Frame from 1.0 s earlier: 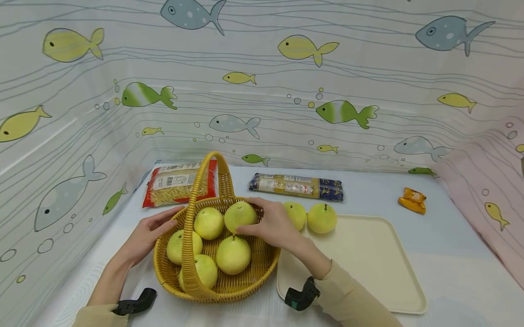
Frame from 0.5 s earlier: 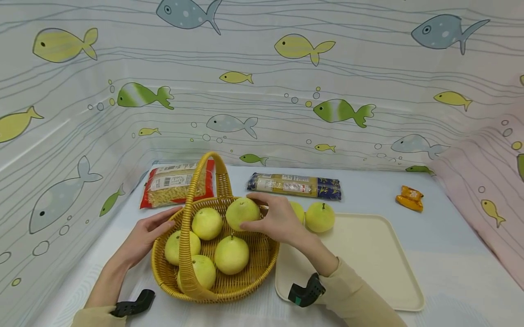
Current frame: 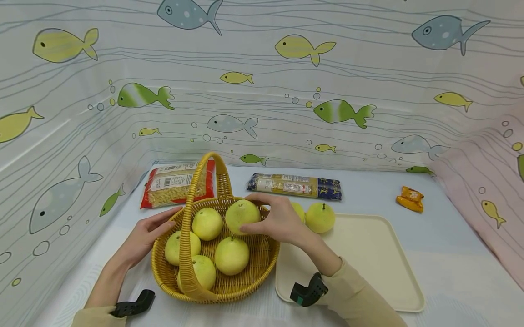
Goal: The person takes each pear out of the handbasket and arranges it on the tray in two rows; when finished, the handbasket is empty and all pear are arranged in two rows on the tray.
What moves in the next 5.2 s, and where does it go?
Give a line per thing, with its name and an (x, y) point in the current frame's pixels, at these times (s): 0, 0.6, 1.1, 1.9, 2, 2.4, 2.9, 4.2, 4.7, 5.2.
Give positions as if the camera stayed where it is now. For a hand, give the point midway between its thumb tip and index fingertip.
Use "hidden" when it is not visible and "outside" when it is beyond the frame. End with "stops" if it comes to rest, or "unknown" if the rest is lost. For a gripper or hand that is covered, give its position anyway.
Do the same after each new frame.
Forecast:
yellow-green pear: (242, 217) (251, 210) (267, 197) (297, 188) (303, 189) (325, 196) (350, 199) (355, 207) (352, 214) (351, 219)
right hand: (236, 216) (246, 209) (262, 196) (293, 185) (300, 186) (325, 192) (351, 197) (354, 203) (350, 209) (349, 214)

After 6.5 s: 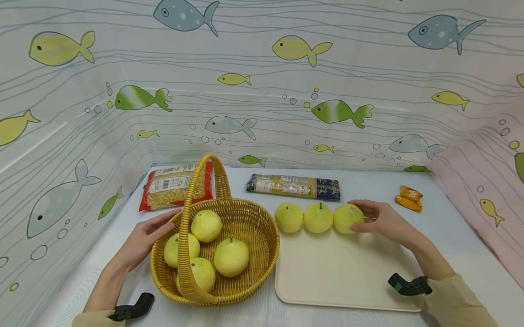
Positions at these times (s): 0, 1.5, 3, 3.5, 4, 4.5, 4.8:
right hand: (346, 215) (348, 209) (297, 217) (261, 230) (239, 237) (228, 239) (225, 243)

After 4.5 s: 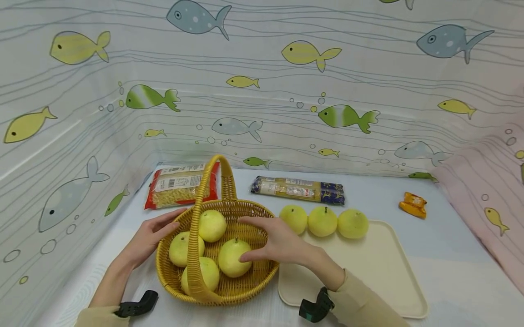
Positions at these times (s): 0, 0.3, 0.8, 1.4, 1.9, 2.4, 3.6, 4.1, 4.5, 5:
right hand: (234, 239) (230, 243) (229, 246) (228, 254) (229, 256) (230, 256) (230, 260) (231, 260) (232, 254) (233, 253)

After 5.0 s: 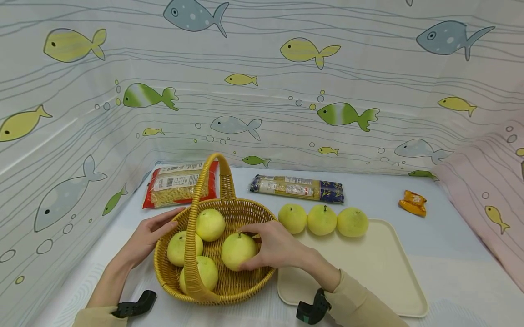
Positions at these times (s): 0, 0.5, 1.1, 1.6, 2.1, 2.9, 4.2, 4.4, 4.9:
yellow-green pear: (239, 252) (242, 242) (253, 233) (264, 221) (281, 205) (305, 190) (342, 176) (352, 180) (375, 190)
right hand: (232, 252) (236, 242) (247, 232) (259, 219) (278, 203) (303, 187) (342, 172) (354, 175) (375, 187)

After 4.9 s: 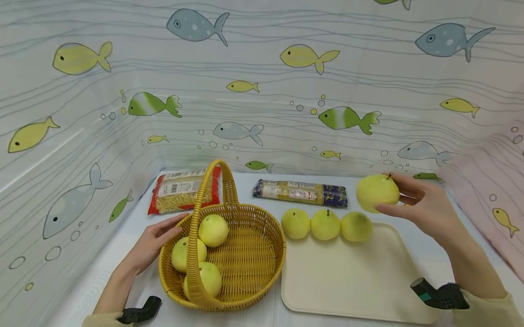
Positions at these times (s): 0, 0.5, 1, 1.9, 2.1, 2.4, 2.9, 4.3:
yellow-green pear: (377, 193) (392, 192) (396, 195) (395, 205) (394, 208) (392, 211) (390, 220) (389, 230)
right hand: (378, 190) (395, 188) (398, 190) (394, 201) (392, 204) (391, 209) (389, 217) (387, 226)

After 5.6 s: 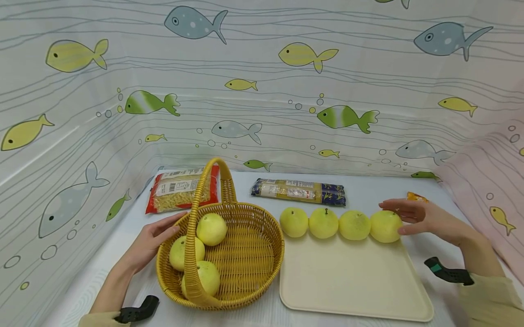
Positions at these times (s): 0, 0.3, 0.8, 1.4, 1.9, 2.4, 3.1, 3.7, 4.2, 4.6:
right hand: (388, 217) (390, 211) (391, 196) (376, 192) (349, 201) (321, 219) (260, 241) (220, 243) (205, 253) (194, 263)

